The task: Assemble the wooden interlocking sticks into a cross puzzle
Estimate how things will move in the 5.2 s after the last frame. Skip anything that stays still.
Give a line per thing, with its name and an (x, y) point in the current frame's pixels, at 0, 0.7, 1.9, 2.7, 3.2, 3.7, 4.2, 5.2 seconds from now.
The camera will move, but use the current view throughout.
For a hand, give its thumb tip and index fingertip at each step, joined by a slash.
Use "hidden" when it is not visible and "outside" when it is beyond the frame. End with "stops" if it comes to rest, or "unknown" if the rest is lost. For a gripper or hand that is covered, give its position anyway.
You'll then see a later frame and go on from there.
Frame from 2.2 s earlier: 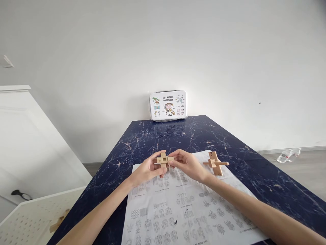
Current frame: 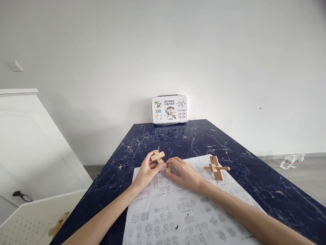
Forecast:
small wooden cross puzzle: (158, 158) (158, 157) (165, 165) (165, 165) (164, 165) (164, 165) (164, 165) (165, 168)
short wooden puzzle stick: (168, 168) (175, 160) (174, 166) hidden hidden hidden hidden hidden
left hand: (165, 163)/(158, 151) (165, 164)/(159, 150) (170, 175)/(168, 158) (169, 176)/(167, 158) (170, 174)/(165, 157) (170, 174)/(163, 158) (170, 175)/(165, 157) (171, 180)/(169, 159)
right hand: (167, 173)/(166, 166) (175, 153)/(175, 166) (174, 155)/(172, 175) (171, 166)/(173, 175) (170, 164)/(161, 164) (171, 163)/(161, 163) (170, 165)/(161, 163) (166, 172)/(159, 171)

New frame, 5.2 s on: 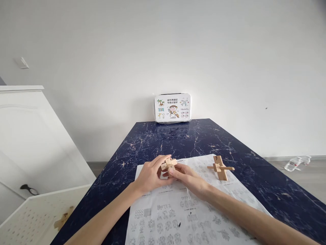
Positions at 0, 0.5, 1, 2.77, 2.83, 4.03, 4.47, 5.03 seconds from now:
small wooden cross puzzle: (169, 165) (168, 167) (170, 170) (197, 148) stops
printed instruction sheet: (190, 203) (190, 203) (190, 203) (190, 203) (190, 203) (190, 195) stops
left hand: (174, 178)/(173, 157) (176, 178)/(173, 156) (175, 182)/(175, 160) (172, 177)/(176, 174) (172, 177)/(175, 175) (172, 172)/(174, 172) (172, 176)/(173, 178) (172, 176)/(173, 178)
right hand: (169, 170)/(162, 168) (175, 162)/(171, 163) (173, 162)/(173, 174) unknown

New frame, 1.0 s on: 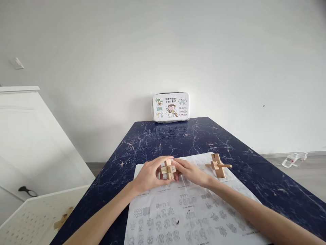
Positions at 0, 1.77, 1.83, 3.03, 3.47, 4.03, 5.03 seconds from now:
small wooden cross puzzle: (168, 169) (195, 147) stops
printed instruction sheet: (188, 201) (188, 201) (188, 201) (188, 194) stops
left hand: (173, 181)/(173, 159) (170, 176)/(174, 173) (171, 176)/(174, 173) (170, 171)/(173, 171) (170, 175)/(171, 177) stops

